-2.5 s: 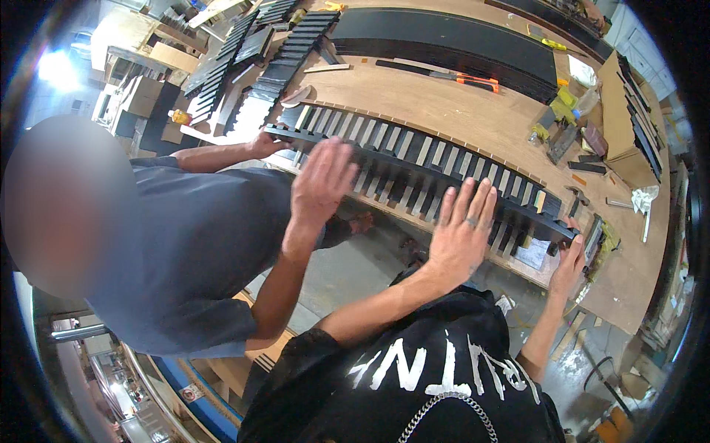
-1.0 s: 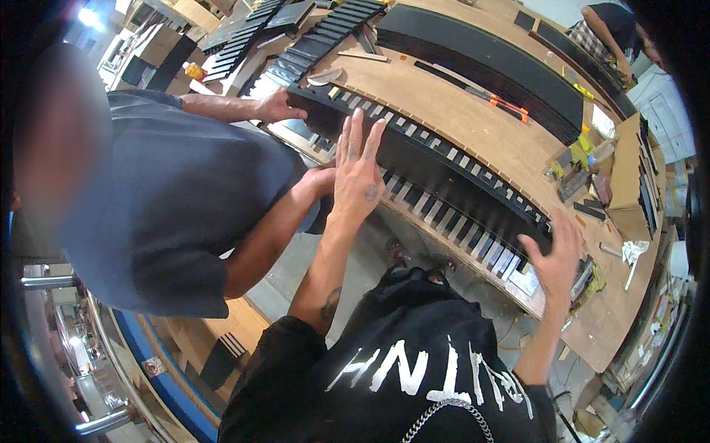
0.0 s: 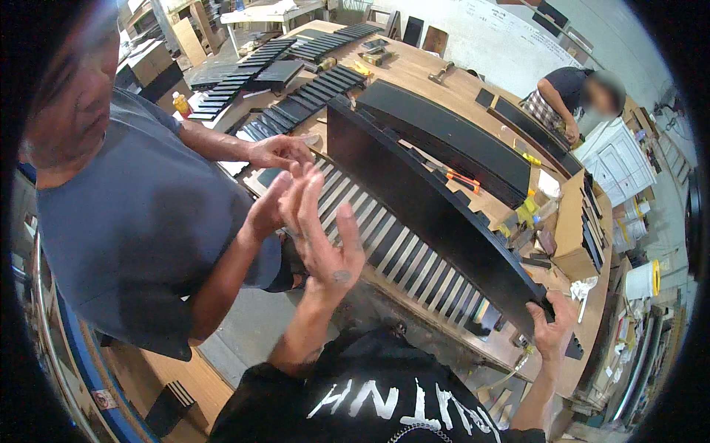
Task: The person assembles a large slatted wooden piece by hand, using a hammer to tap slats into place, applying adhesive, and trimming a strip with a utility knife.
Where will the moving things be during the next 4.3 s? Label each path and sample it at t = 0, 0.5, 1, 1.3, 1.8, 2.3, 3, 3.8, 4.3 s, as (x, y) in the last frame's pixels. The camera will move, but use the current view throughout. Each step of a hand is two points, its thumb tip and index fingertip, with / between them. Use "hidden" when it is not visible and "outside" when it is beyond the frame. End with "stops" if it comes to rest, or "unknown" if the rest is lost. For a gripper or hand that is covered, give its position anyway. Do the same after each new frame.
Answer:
long black slatted wooden panel: (427, 205) (446, 265) (445, 279) (425, 282) (430, 285) (473, 264) (481, 248) (400, 235) (429, 244)
left hand: (341, 205)/(312, 176) (339, 228)/(371, 241) (305, 333)/(327, 311) (367, 390)/(359, 357) (400, 390)/(383, 361) (403, 331)/(399, 316) (295, 324)/(300, 323) (427, 257)/(435, 233) (421, 251)/(436, 233)
right hand: (527, 307)/(544, 299) (529, 323)/(537, 312) (503, 254)/(500, 246) (463, 250)/(459, 237) (473, 310)/(460, 317) (502, 298)/(498, 280) (522, 310)/(520, 284) (460, 280)/(462, 259) (488, 293)/(499, 271)

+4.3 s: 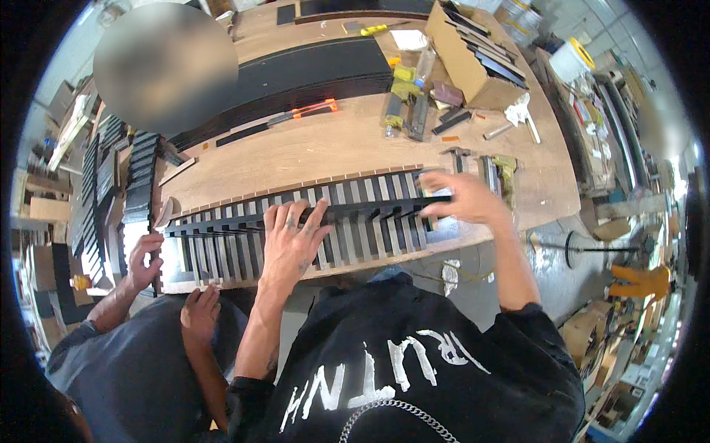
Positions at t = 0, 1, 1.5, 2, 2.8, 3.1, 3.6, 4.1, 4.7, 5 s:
long black slatted wooden panel: (327, 217) (348, 218) (314, 217) (297, 219) (362, 216) (367, 215) (306, 217) (266, 218) (272, 215) (293, 221)
left hand: (326, 229)/(324, 203) (343, 240)/(348, 206) (260, 233)/(235, 214) (226, 232)/(200, 220) (292, 243)/(285, 213) (340, 250)/(342, 219) (396, 249)/(396, 213) (222, 234)/(194, 226) (226, 231)/(200, 214) (304, 252)/(280, 217)
right hand: (426, 214)/(424, 179) (488, 217)/(493, 194) (486, 214)/(485, 196) (483, 209)/(483, 191) (445, 234)/(435, 217) (486, 225)/(487, 207) (416, 223)/(407, 199) (364, 220)/(354, 194) (358, 218)/(349, 196) (352, 223)/(340, 197)

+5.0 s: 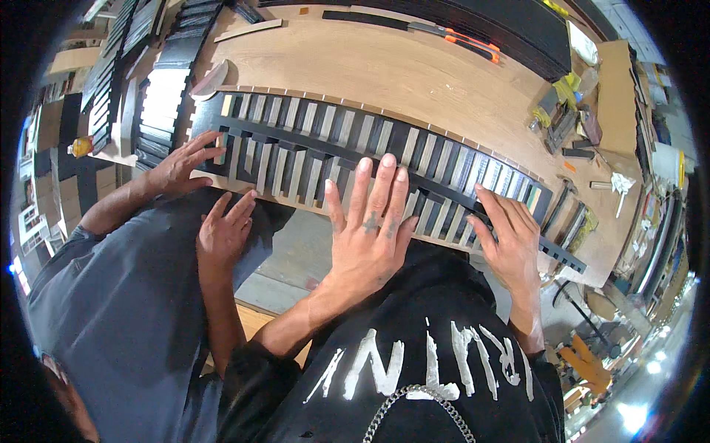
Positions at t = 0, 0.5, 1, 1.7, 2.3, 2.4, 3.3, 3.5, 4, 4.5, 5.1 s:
long black slatted wooden panel: (410, 179) (400, 171) (395, 166) (446, 193) (473, 203) (480, 205) (492, 214) (459, 207) (411, 163) (420, 179) (470, 190)
left hand: (405, 221)/(404, 174) (323, 170)/(282, 134) (358, 192)/(351, 150) (380, 197)/(389, 157) (457, 251)/(480, 216) (462, 256)/(485, 220) (515, 286)/(543, 260) (525, 291)/(546, 269) (336, 191)/(292, 154) (279, 136)/(272, 140) (322, 182)/(347, 140)
right hand: (475, 220)/(481, 188) (479, 216)/(485, 186) (486, 221)/(490, 192) (545, 268)/(549, 246) (554, 265)/(553, 251) (557, 266)/(560, 255) (561, 268)/(570, 265) (561, 270)/(568, 264) (554, 230)/(533, 230) (552, 226)/(535, 224) (576, 285)/(576, 267)

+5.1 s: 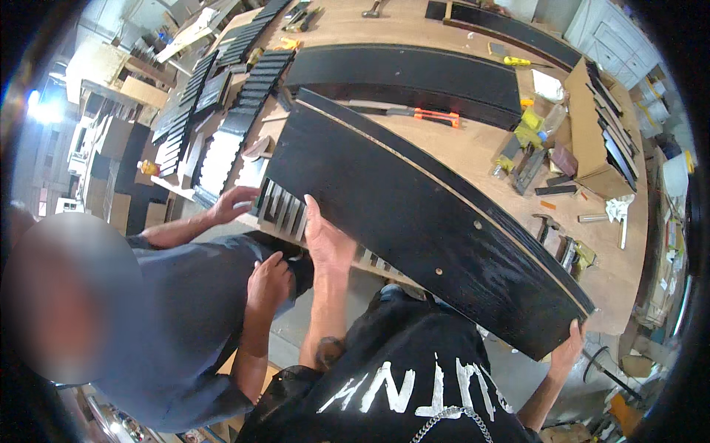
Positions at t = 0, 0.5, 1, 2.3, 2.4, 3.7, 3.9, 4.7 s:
long black slatted wooden panel: (422, 216) (437, 215) (427, 239) (441, 246) (442, 245) (419, 243) (406, 237) (389, 235)
orange and black utility knife: (430, 114) (430, 114) (430, 114) (430, 114) (430, 114) (430, 119) (438, 138) (369, 285)
left hand: (307, 195)/(330, 179) (328, 169)/(380, 135) (327, 211)/(365, 189) (357, 231)/(362, 220) (358, 231)/(362, 220) (365, 246)/(359, 230) (361, 241)/(355, 208) (354, 238)/(356, 218)
right hand: (577, 320)/(576, 304) (575, 369)/(588, 352) (591, 329)/(588, 317) (602, 276)/(601, 273) (603, 278)/(603, 275) (443, 130)/(444, 121) (447, 147)/(450, 136) (355, 303)/(380, 273)

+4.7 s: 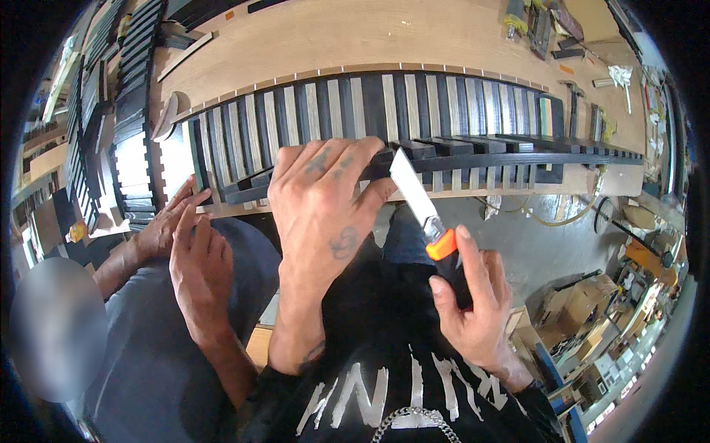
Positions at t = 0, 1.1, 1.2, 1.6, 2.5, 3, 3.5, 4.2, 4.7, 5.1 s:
long black slatted wooden panel: (444, 155) (405, 167) (403, 164) (390, 171) (403, 156) (453, 147) (430, 158) (475, 171) (436, 143) (412, 137)
orange and black utility knife: (442, 246) (436, 25) (429, 29) (429, 29) (429, 29) (429, 23) (503, 13) (608, 178) (553, 64) (552, 69)
left hand: (382, 181)/(373, 147) (353, 141)/(323, 122) (330, 145)/(291, 130) (307, 165)/(268, 144) (305, 143)/(273, 135) (396, 174)/(373, 127) (369, 190)/(353, 146) (372, 241)/(368, 205) (388, 265)/(365, 243) (396, 235)/(368, 207)
right hand: (435, 281)/(462, 226) (456, 52)/(450, 22) (441, 124)/(425, 95) (443, 148)/(417, 140) (416, 127)/(391, 109) (433, 39)/(416, 21) (524, 37)/(521, 14) (609, 151)/(609, 156) (541, 49)/(544, 49) (539, 56)/(538, 62)

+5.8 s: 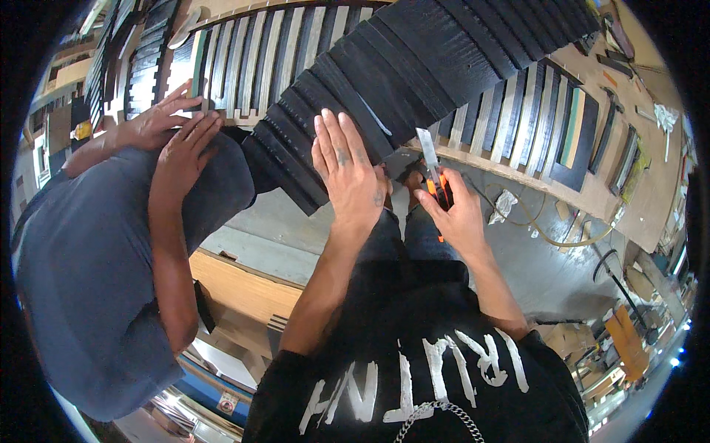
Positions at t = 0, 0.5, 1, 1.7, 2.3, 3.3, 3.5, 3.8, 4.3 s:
long black slatted wooden panel: (410, 69) (411, 73) (410, 83) (403, 89) (402, 97) (406, 101) (404, 100) (403, 103) (402, 97)
orange and black utility knife: (437, 184) (418, 185) (420, 191) (423, 192) (422, 185) (422, 194) (418, 186) (419, 191) (421, 179)
left hand: (376, 166)/(344, 116) (370, 82)/(321, 44) (362, 64)/(326, 36) (359, 59)/(316, 33) (362, 60)/(322, 31) (366, 62)/(323, 35) (360, 62)/(321, 35) (368, 64)/(325, 36) (364, 58)/(319, 31)
right hand: (420, 193)/(438, 172) (408, 193)/(423, 159) (408, 196)/(424, 159) (410, 189)/(422, 154) (411, 182)/(421, 147) (411, 195)/(421, 160) (410, 189)/(420, 153) (409, 196)/(421, 159) (415, 188)/(425, 154)

